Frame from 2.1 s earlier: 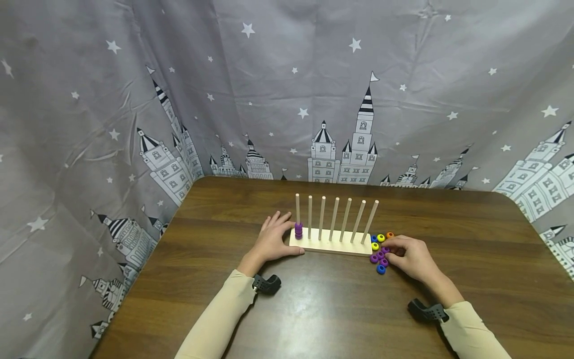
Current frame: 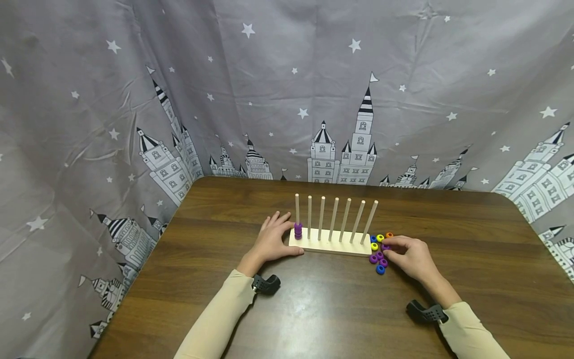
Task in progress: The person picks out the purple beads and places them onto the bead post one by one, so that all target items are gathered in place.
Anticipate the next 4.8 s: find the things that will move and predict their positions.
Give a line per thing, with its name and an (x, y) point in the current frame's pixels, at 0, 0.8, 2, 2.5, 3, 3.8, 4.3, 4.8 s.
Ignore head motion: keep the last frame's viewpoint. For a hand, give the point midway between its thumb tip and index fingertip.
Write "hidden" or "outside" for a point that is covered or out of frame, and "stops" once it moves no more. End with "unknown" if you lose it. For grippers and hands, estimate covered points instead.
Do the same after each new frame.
purple bead: (387, 247) (386, 246) (387, 215) (382, 193) (356, 177) (308, 183) (300, 188) (297, 193)
right hand: (372, 247) (373, 247) (373, 216) (368, 194) (342, 176) (295, 184) (287, 190) (285, 194)

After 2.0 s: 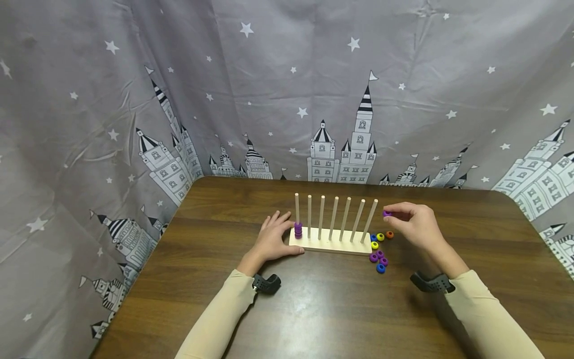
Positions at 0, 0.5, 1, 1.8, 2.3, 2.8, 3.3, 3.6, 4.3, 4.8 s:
purple bead: (387, 213) (382, 192) (355, 176) (307, 183) (300, 188) (297, 193) (297, 196) (297, 196) (297, 198) (298, 221)
right hand: (373, 215) (368, 193) (342, 175) (295, 183) (287, 189) (284, 194) stops

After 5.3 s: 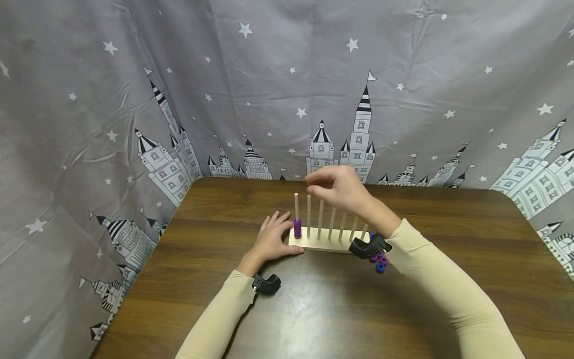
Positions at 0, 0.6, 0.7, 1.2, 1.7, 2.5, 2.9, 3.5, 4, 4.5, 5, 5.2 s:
right hand: (297, 185) (361, 189) (367, 193) (376, 215) (372, 237) (374, 258) (372, 260) (371, 262) (370, 261) (372, 259) (373, 255) (374, 254)

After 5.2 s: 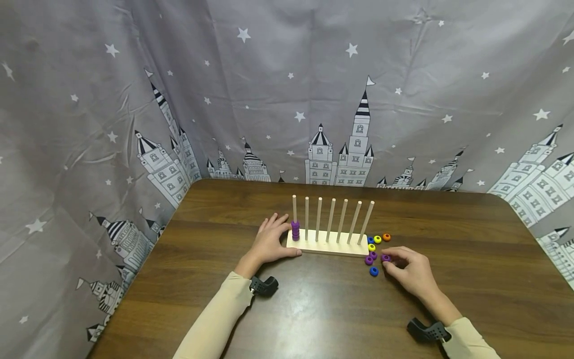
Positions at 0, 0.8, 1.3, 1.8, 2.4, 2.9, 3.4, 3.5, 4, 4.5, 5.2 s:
purple bead: (387, 258) (388, 257) (388, 258) (387, 257) (387, 258) (386, 258) (390, 254) (391, 252) (393, 242) (394, 219) (380, 185)
right hand: (372, 257) (373, 257) (374, 257) (373, 257) (373, 257) (373, 257) (377, 253) (378, 252) (380, 242) (380, 220) (365, 187)

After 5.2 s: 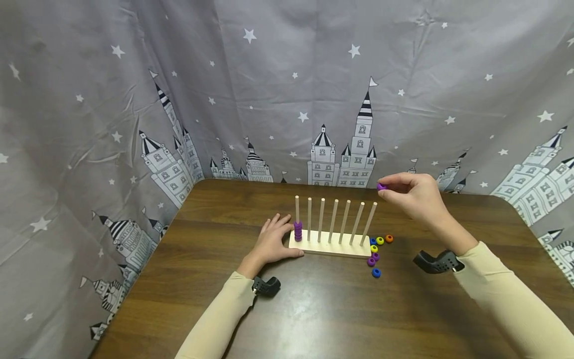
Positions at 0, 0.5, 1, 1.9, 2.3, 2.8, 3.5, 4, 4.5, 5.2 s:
purple bead: (382, 186) (342, 184) (319, 186) (296, 191) (297, 194) (298, 199) (298, 221) stops
right hand: (367, 188) (330, 185) (306, 187) (283, 191) (284, 195) (285, 200) (285, 197) (307, 189) (352, 190) (368, 217)

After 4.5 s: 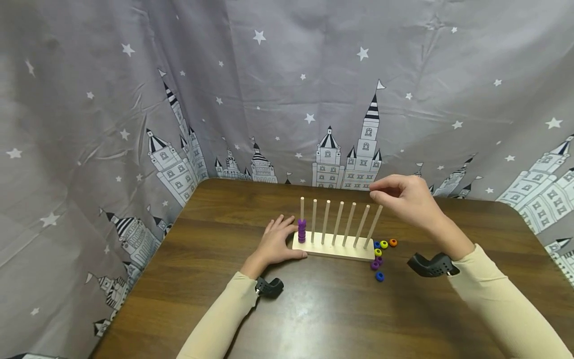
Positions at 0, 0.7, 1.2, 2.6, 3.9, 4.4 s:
right hand: (358, 192) (373, 220) (373, 242) (368, 260) (367, 261) (371, 258)

